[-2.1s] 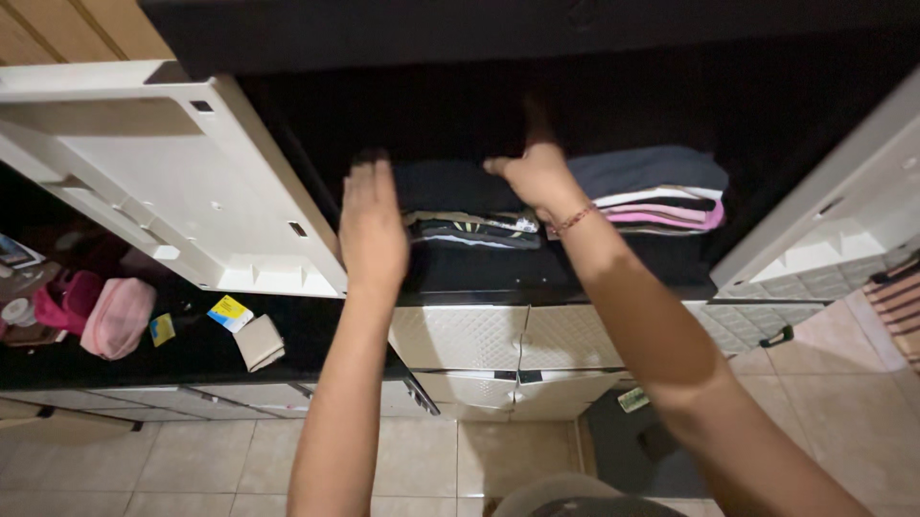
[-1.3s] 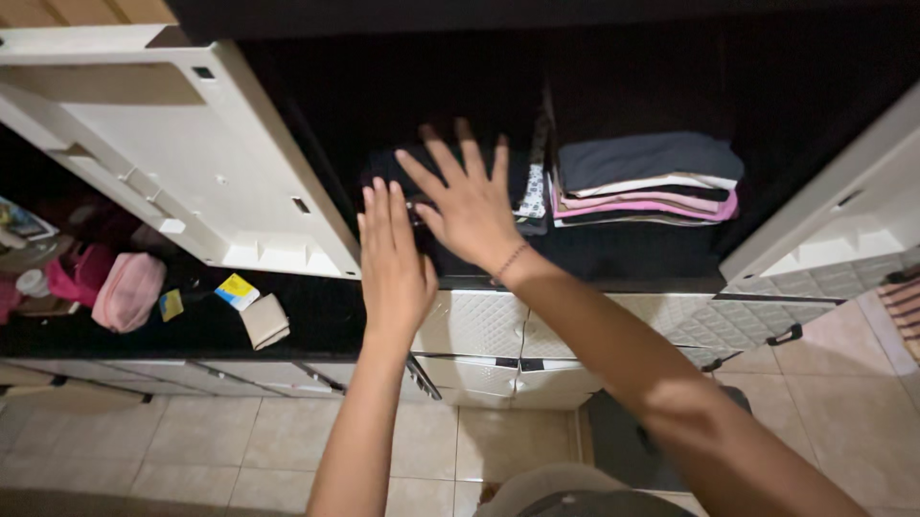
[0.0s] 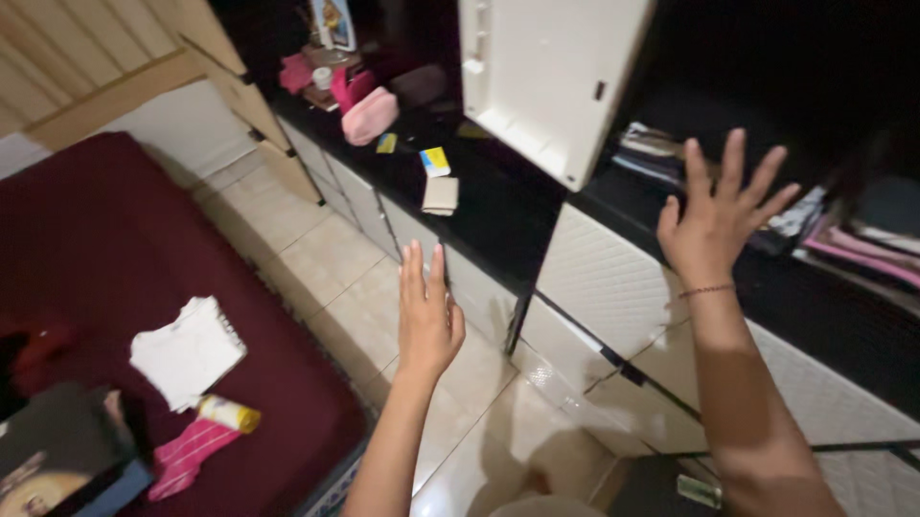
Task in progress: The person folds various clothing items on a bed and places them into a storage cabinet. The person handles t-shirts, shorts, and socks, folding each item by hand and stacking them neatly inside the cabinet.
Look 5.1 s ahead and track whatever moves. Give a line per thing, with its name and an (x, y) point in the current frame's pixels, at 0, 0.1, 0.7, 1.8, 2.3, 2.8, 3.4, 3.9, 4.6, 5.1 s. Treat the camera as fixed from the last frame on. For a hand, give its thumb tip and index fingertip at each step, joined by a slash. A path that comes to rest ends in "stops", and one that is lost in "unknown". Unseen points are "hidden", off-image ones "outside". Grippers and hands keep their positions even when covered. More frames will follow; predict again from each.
grey graphic t-shirt: (46, 452) (46, 452) (46, 452) (46, 452) (46, 452) (60, 438) (83, 458) outside outside (120, 446)
left hand: (447, 300)/(436, 247) (414, 319)/(400, 264) (165, 489)/(111, 443) outside (105, 504)/(64, 501) (116, 496)/(106, 500) (139, 494)/(136, 501) outside (1, 438)/(8, 391) (144, 403)/(169, 350)
right hand: (670, 203)/(687, 157) (629, 220)/(666, 172) (325, 351)/(320, 291) (163, 438)/(166, 404) (189, 417)/(214, 391) (183, 402)/(199, 401) (183, 420)/(189, 426) (90, 393)/(94, 387) (98, 359)/(119, 347) (279, 349)/(283, 339)

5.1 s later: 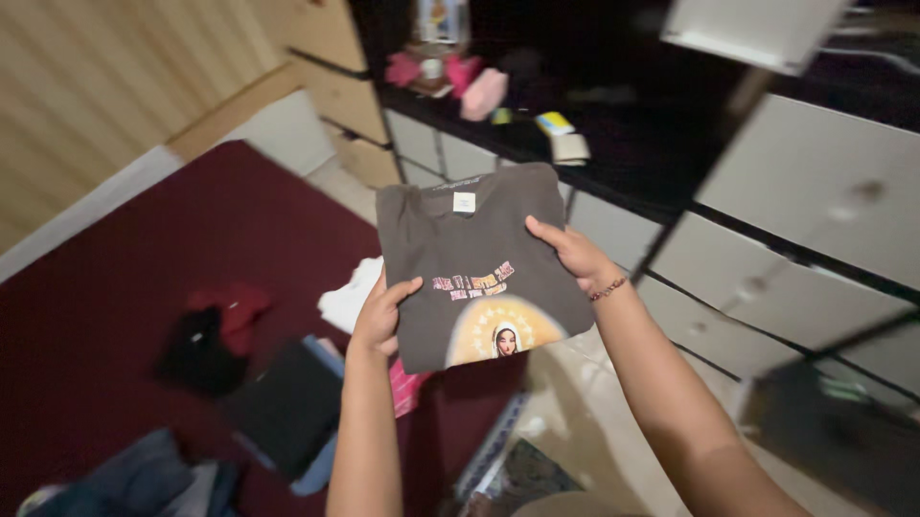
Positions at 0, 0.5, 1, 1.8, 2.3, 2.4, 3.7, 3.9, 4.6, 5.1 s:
grey graphic t-shirt: (477, 273) (722, 303) (890, 300) (887, 115) outside outside outside outside outside outside
left hand: (417, 285)/(414, 247) (648, 287)/(648, 248) (806, 267)/(810, 221) (847, 37)/(841, 47) outside outside outside outside (866, 44)/outside (857, 53)/outside
right hand: (532, 221)/(513, 226) (818, 268)/(780, 263) outside outside outside outside outside outside (888, 32)/outside (871, 49)/outside

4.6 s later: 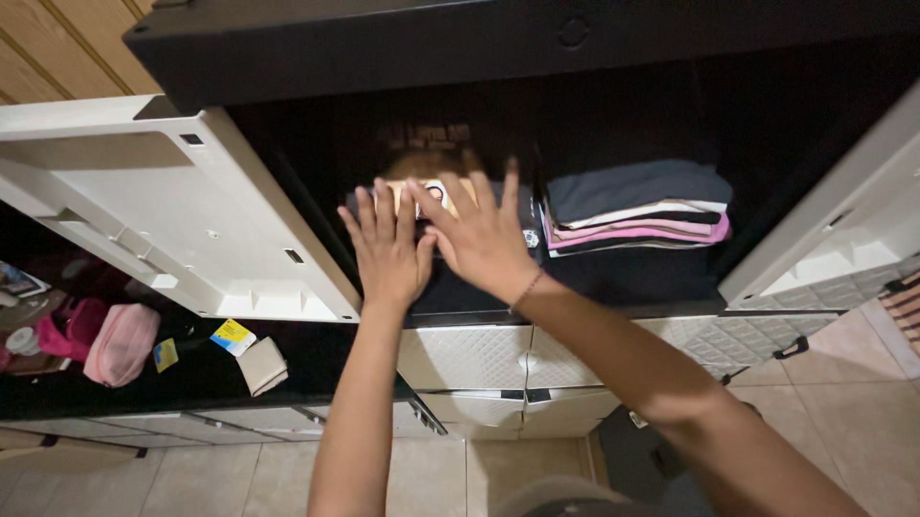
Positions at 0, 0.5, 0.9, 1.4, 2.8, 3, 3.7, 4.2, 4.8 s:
left hand: (433, 233)/(406, 189) (435, 237)/(407, 198) (430, 253)/(399, 215) (378, 407)/(350, 377) outside outside outside outside outside
right hand: (434, 235)/(416, 183) (436, 245)/(416, 201) (434, 256)/(411, 208) (435, 262)/(421, 208) outside outside outside outside outside

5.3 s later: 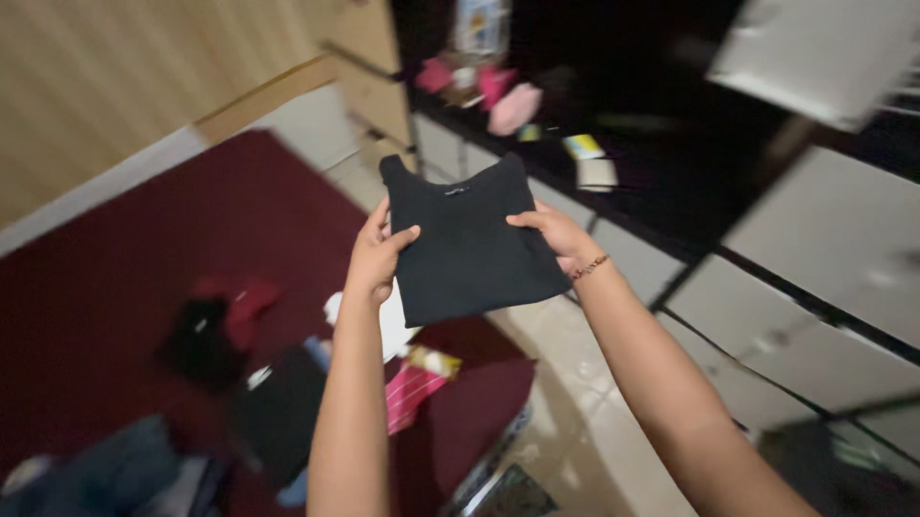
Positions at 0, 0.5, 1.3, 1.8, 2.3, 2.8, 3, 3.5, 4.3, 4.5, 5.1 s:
black tank top: (469, 247) (748, 258) outside outside outside outside outside outside stops
left hand: (417, 234)/(400, 191) (697, 225)/(693, 169) outside outside outside outside outside outside outside outside outside
right hand: (510, 221)/(496, 196) (838, 251)/(826, 200) outside outside outside outside outside outside outside outside outside

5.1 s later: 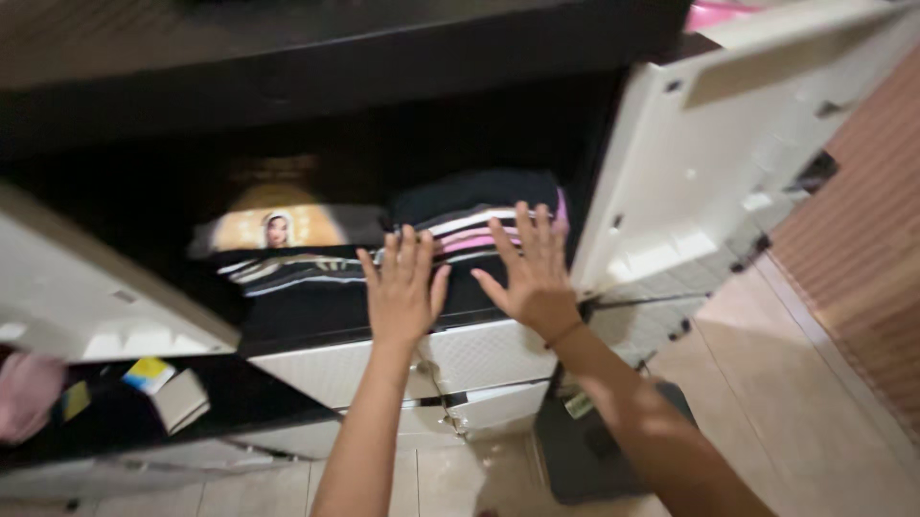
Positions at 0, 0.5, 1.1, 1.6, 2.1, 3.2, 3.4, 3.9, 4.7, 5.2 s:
left hand: (444, 269)/(424, 233) (386, 354)/(352, 322) outside outside outside outside outside outside outside outside
right hand: (477, 271)/(495, 217) (468, 283)/(489, 212) outside outside outside outside outside outside outside outside

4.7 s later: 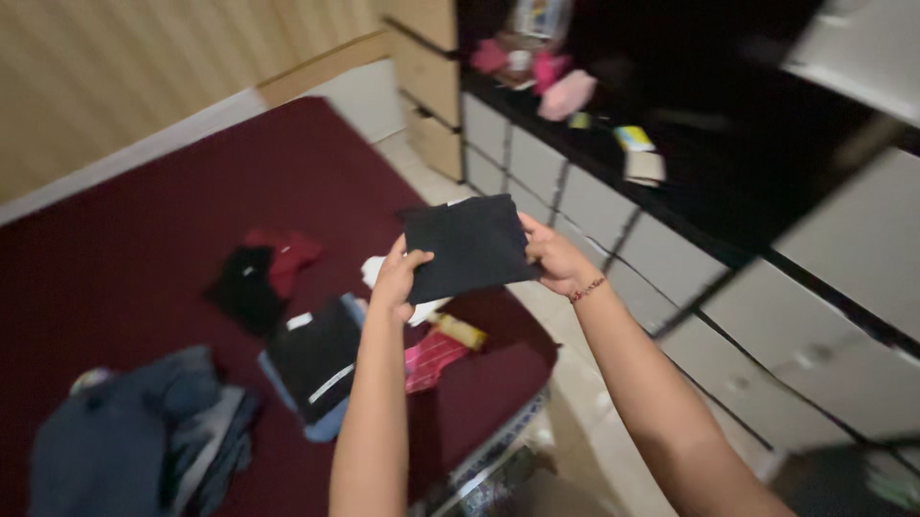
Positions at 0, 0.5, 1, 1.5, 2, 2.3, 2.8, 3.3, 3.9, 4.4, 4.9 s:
small black top with white label: (467, 248) (738, 269) outside outside outside outside outside outside outside stops
left hand: (428, 257)/(427, 228) (673, 247)/(688, 209) outside outside outside outside outside outside outside outside outside
right hand: (524, 261)/(496, 209) (782, 315)/(773, 240) outside outside outside outside outside outside outside outside outside

